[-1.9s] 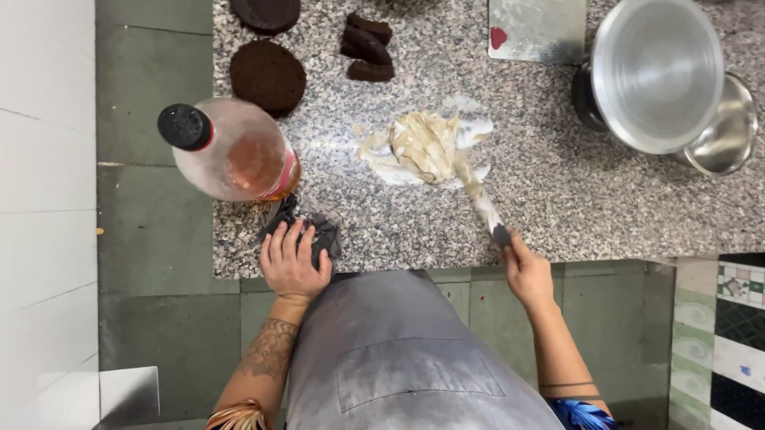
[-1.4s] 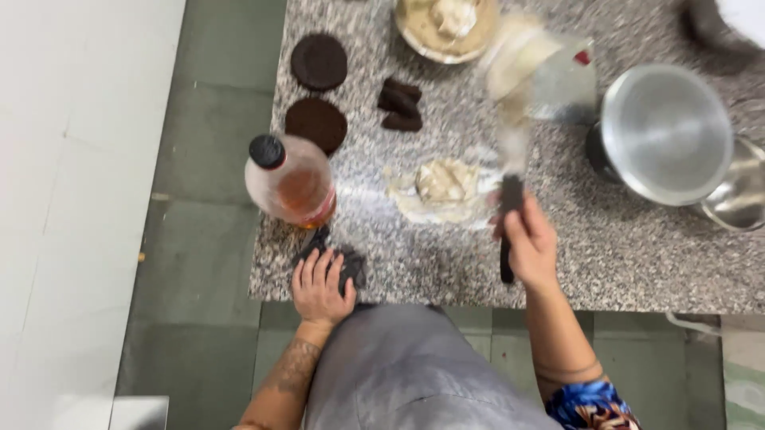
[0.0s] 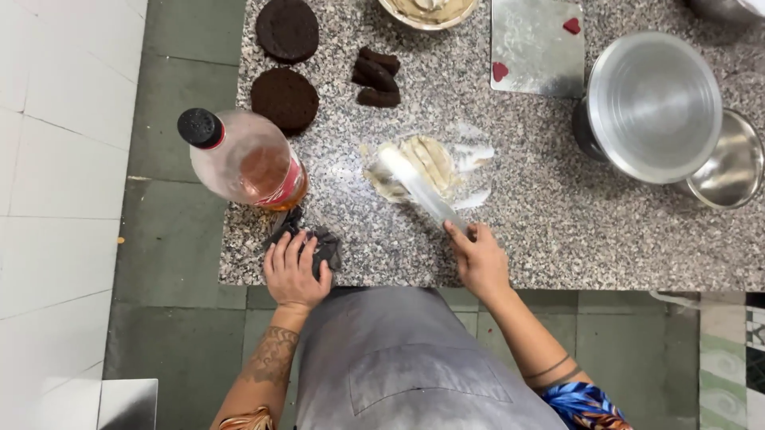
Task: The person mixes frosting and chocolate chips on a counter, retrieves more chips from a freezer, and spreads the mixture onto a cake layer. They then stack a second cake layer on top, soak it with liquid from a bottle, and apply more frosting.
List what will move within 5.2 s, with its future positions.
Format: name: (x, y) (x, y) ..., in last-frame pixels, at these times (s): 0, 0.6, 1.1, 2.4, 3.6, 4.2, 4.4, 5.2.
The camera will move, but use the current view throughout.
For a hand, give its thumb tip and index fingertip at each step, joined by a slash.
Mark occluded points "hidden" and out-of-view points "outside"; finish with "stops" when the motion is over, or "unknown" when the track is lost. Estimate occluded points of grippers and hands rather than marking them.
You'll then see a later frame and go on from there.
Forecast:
palette knife with black handle: (436, 208) (490, 186) (480, 37) (436, 67) (487, 216) (483, 211) (481, 214) (532, 151)
left hand: (323, 258)/(313, 236) (322, 262)/(312, 241) (323, 266)/(312, 239) (321, 268)/(309, 245) (329, 264)/(319, 242) (344, 246)/(324, 233) stops
right hand: (458, 249)/(447, 226) (500, 221)/(502, 195) (515, 93)/(500, 63) (448, 89)/(441, 79) (538, 324)/(549, 318) (497, 280)/(517, 258) (497, 266)/(505, 248) (547, 216)/(540, 221)

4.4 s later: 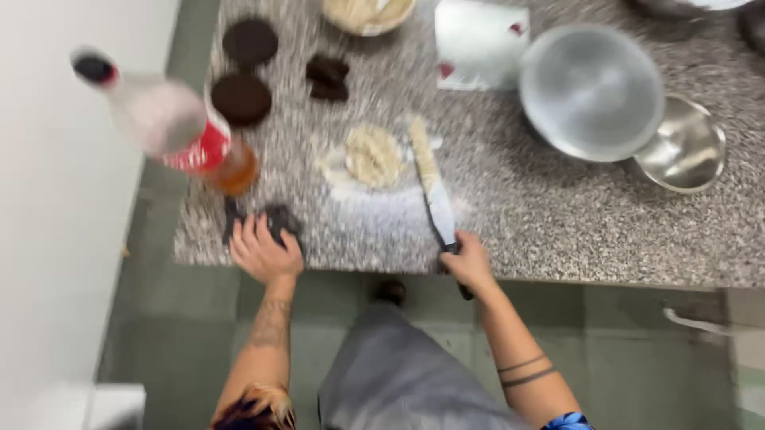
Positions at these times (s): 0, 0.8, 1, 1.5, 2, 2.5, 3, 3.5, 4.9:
palette knife with black handle: (439, 209) (466, 136) (470, 75) (430, 183) hidden hidden hidden hidden (430, 147)
plastic tub of chocolate chips with cling wrap: hidden hidden hidden hidden hidden hidden hidden (683, 269) (566, 382)
right hand: (444, 254)/(453, 236) (464, 187)/(459, 193) (456, 97)/(458, 90) (453, 211)/(457, 204) (669, 336)/(687, 333) outside outside outside (585, 362)/(557, 329)

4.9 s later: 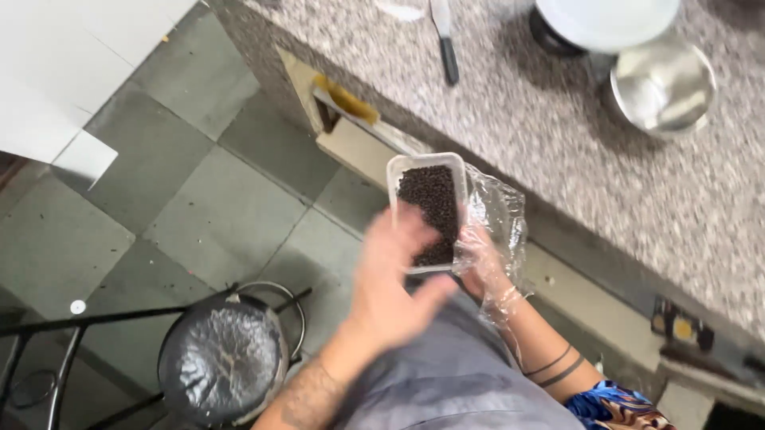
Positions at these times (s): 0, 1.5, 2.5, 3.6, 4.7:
palette knife with black handle: (443, 30) (443, 30) (443, 30) outside (394, 23)
plastic tub of chocolate chips with cling wrap: (428, 213) (403, 21) (406, 17) (453, 45) (456, 11)
left hand: (451, 295)/(433, 249) (295, 20)/(305, 26) (278, 31)/(286, 37) (436, 95)/(434, 105) outside
right hand: (462, 230)/(459, 207) (430, 35)/(432, 40) outside outside (374, 31)/(383, 17)

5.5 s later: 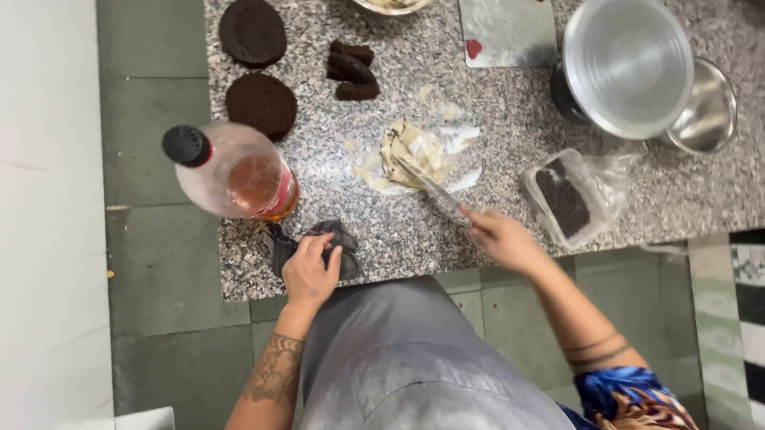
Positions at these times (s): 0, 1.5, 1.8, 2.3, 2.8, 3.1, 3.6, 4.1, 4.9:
palette knife with black handle: (445, 198) (442, 221) (440, 238) (478, 217) (446, 197) (442, 205) (430, 219) (453, 194) (475, 198)
mound of beige frosting: (412, 154) (420, 166) (410, 166) (429, 158) (413, 153) (418, 157) (405, 159) (416, 148) (418, 150)
left hand: (338, 248)/(332, 236) (295, 262)/(283, 251) (293, 259)/(284, 248) (292, 254)/(286, 248) (288, 248)/(282, 245) stops
right hand: (473, 228)/(461, 203) (453, 256)/(458, 234) (447, 264)/(449, 238) (475, 242)/(480, 215) (463, 232)/(454, 206) (464, 243)/(454, 219) (442, 251)/(445, 228) (476, 229)/(468, 205) (546, 212)/(568, 186)

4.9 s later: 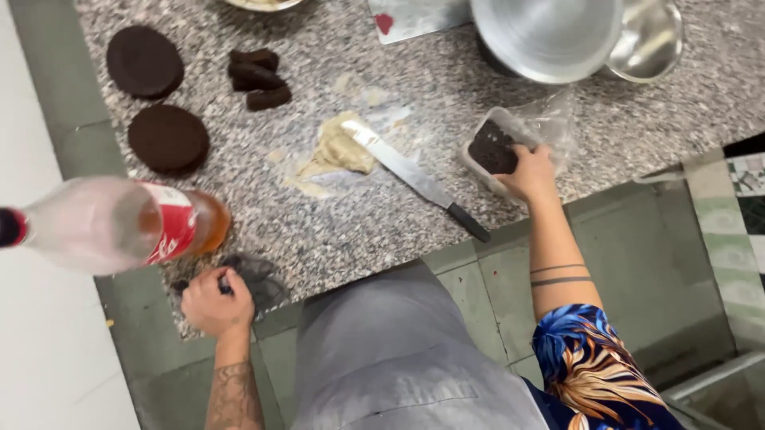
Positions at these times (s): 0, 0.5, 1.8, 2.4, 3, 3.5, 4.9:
palette knife with black handle: (418, 180) (418, 180) (408, 166) (412, 190) (402, 185) (392, 134) (378, 227)
mound of beige frosting: (344, 145) (344, 145) (344, 145) (348, 143) (345, 145) (350, 151) (328, 160)
right hand: (496, 177)/(514, 146) (514, 145)/(513, 136) (424, 209)/(423, 179) (430, 217)/(418, 191) (430, 222)/(410, 200) (419, 138)/(396, 123) (381, 265)/(379, 236)

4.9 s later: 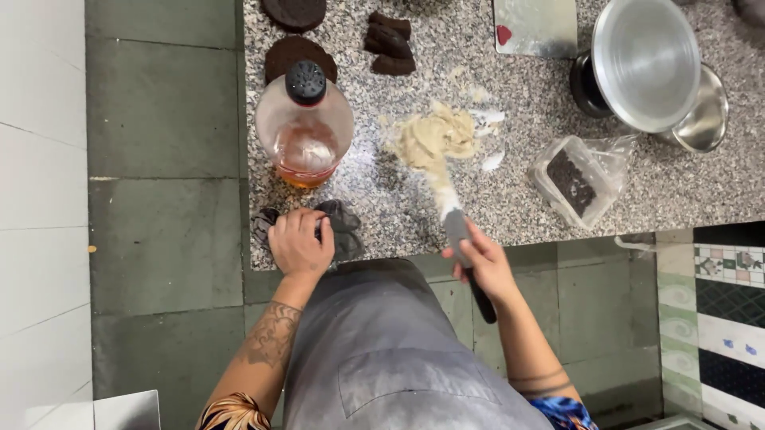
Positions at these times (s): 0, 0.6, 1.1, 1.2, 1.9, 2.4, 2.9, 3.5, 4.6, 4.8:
palette knife with black handle: (451, 211) (480, 224) (475, 294) (464, 266) (460, 295) (495, 216) (478, 181) (517, 151) (504, 221) (451, 223)
Coca-Cola bottle of amber liquid: (305, 125) (305, 125) (299, 127) (301, 133) (311, 142) (379, 146) (607, 32) (605, 50) stops
left hand: (325, 219)/(320, 214) (314, 198)/(245, 177) (325, 148)/(275, 108) (321, 146)/(292, 106) (325, 127)/(310, 104) (425, 92)/(412, 107) outside (686, 2)/outside (199, 295)/(204, 299) (172, 264)/(174, 268)
right hand: (462, 242)/(462, 217) (472, 265)/(485, 244) (475, 329)/(480, 311) (468, 304)/(462, 300) (486, 323)/(486, 336) (504, 238)/(507, 235) (487, 216)/(490, 188) (529, 183)/(526, 151) (512, 265)/(519, 237) (451, 264)/(467, 241)

